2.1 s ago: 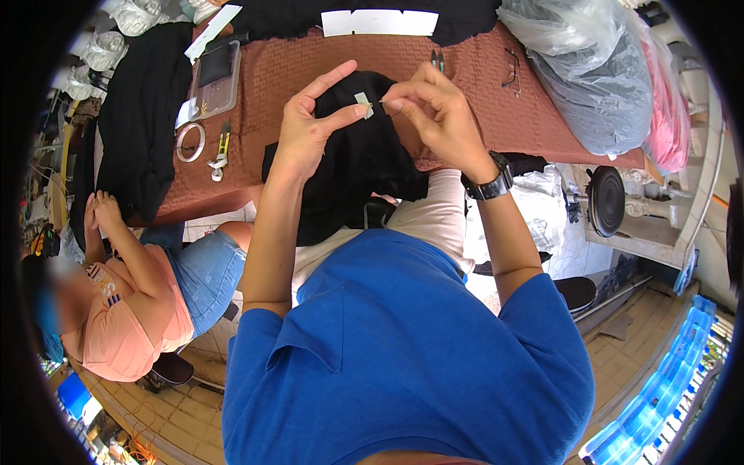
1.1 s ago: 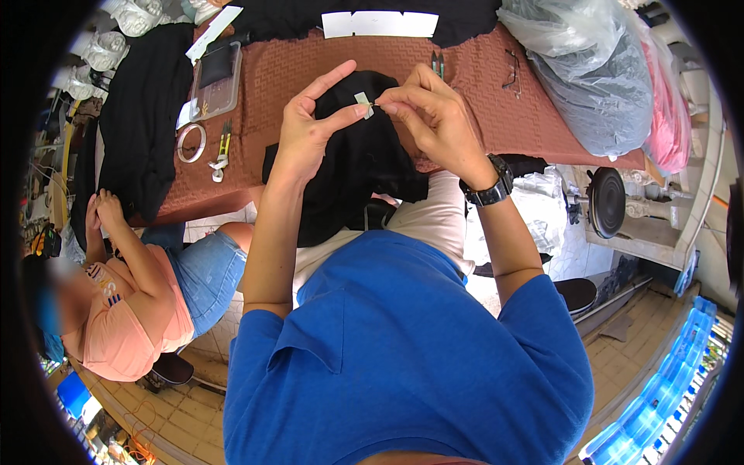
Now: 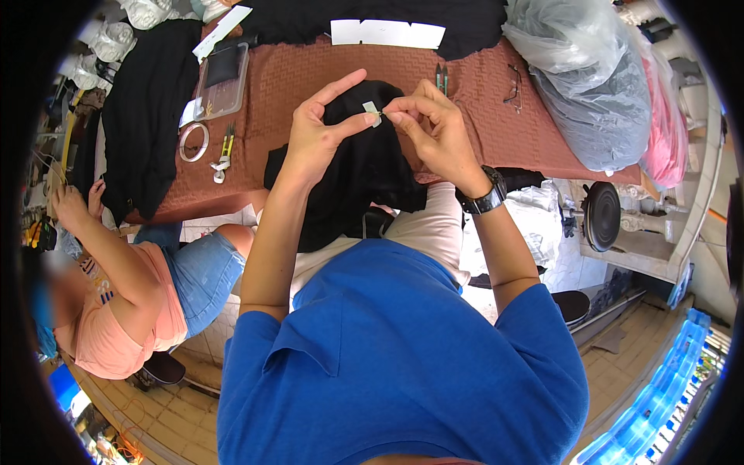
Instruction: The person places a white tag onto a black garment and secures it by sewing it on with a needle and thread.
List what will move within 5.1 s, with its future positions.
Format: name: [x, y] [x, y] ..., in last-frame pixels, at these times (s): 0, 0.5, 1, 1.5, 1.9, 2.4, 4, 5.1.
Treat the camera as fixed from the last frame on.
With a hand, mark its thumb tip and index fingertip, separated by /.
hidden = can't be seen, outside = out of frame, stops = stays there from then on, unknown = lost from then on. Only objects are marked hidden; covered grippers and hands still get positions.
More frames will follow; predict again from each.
right hand: [395, 118]/[390, 111] [395, 119]/[390, 116] [394, 118]/[394, 114] [393, 121]/[393, 119] [394, 123]/[391, 118] [394, 115]/[394, 105] [282, 262]/[279, 258] [386, 131]/[385, 120]

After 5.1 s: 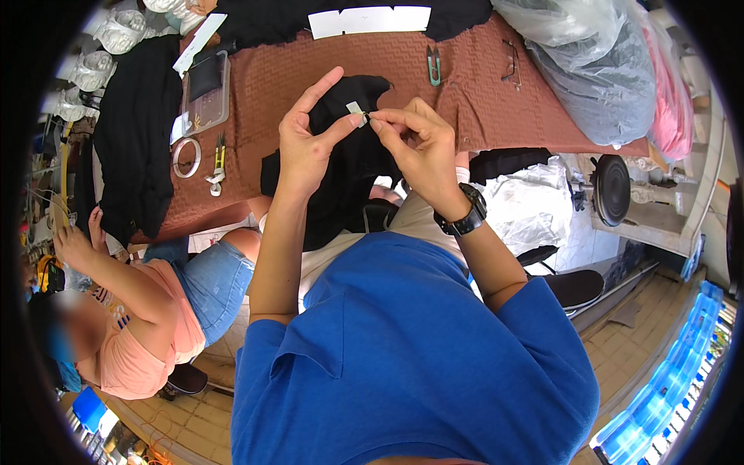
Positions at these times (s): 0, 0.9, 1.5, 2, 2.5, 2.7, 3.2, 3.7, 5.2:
black garment: [346, 160] [355, 160] [347, 160] [348, 151] [334, 164] [333, 169] [205, 52] [315, 97] [310, 101]
small white tag: [356, 113] [357, 109] [368, 113] [346, 90] [284, 73] [245, 66] [104, 71] [282, 119] [282, 119]
left hand: [360, 120]/[344, 76] [357, 117]/[354, 72] [364, 123]/[375, 84] [313, 86]/[342, 104] [321, 123]/[336, 124] [316, 119]/[329, 120] [107, 91]/[136, 47] [307, 101]/[327, 87] [337, 106]/[339, 96]
right hand: [378, 126]/[375, 115] [375, 120]/[373, 113] [383, 51]/[373, 64] [329, 82]/[329, 71] [376, 156]/[381, 124] [356, 170]/[363, 133] outside [464, 281]/[402, 247] [354, 177]/[360, 162]

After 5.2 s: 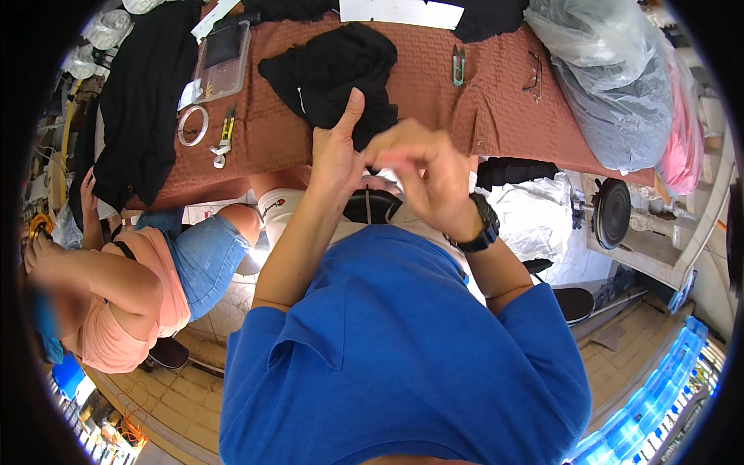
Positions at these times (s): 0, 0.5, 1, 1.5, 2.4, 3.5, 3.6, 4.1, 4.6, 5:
sewing needle with thread: hidden hidden hidden [370, 96] [388, 91] hidden hidden [382, 87] stops
right hand: [371, 165]/[381, 151] [406, 256]/[415, 241] [516, 108]/[518, 107] [375, 103]/[378, 97] [391, 96]/[394, 97] [457, 81]/[454, 75] [418, 98]/[416, 88] [382, 102]/[384, 94] stops

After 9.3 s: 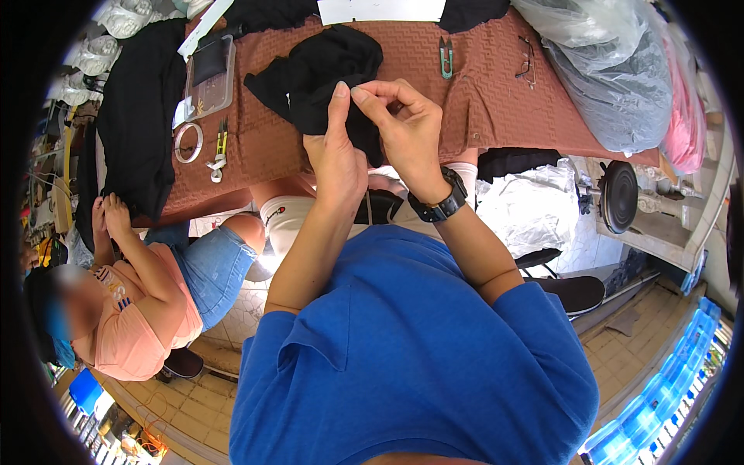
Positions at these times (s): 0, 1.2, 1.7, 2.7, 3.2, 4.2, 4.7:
black garment: [320, 80] [318, 81] [316, 80] [310, 86] [311, 88] [301, 88] [308, 84]
sewing needle with thread: [353, 88] [350, 89] [346, 86] [343, 93] [349, 83] [330, 86] [343, 78]
left hand: [339, 88]/[335, 78] [339, 89]/[334, 78] [331, 85]/[327, 76] [334, 93]/[326, 80] [349, 98]/[339, 83] [323, 88]/[318, 75] [335, 88]/[330, 73]
right hand: [358, 96]/[357, 92] [351, 97]/[353, 92] [350, 98]/[351, 90] [354, 93]/[356, 91] [357, 75]/[358, 70] [351, 101]/[356, 95] [348, 108]/[359, 99]

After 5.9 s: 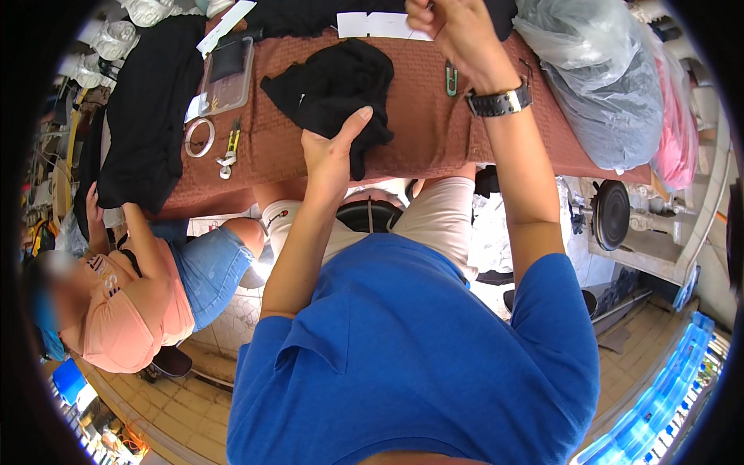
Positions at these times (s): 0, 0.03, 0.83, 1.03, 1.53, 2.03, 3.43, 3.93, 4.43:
small white tag: [302, 100] [302, 100] [302, 100] [302, 100] [302, 100] [302, 100] [302, 100] [311, 88] [317, 80]
sewing needle with thread: hidden hidden [355, 81] [354, 86] [352, 97] [356, 101] hidden hidden hidden
left hand: [366, 113]/[357, 101] [367, 115]/[359, 104] [343, 100]/[349, 89] [336, 99]/[345, 88] [338, 101]/[341, 87] [347, 105]/[348, 94] [332, 106]/[348, 96] [350, 127]/[316, 94] [278, 69]/[306, 68]
right hand: outside outside [372, 74]/[364, 67] [373, 88]/[364, 81] [368, 103]/[362, 92] [373, 103]/[369, 92] [399, 110]/[401, 85] [386, 77]/[367, 62] [361, 56]/[354, 47]

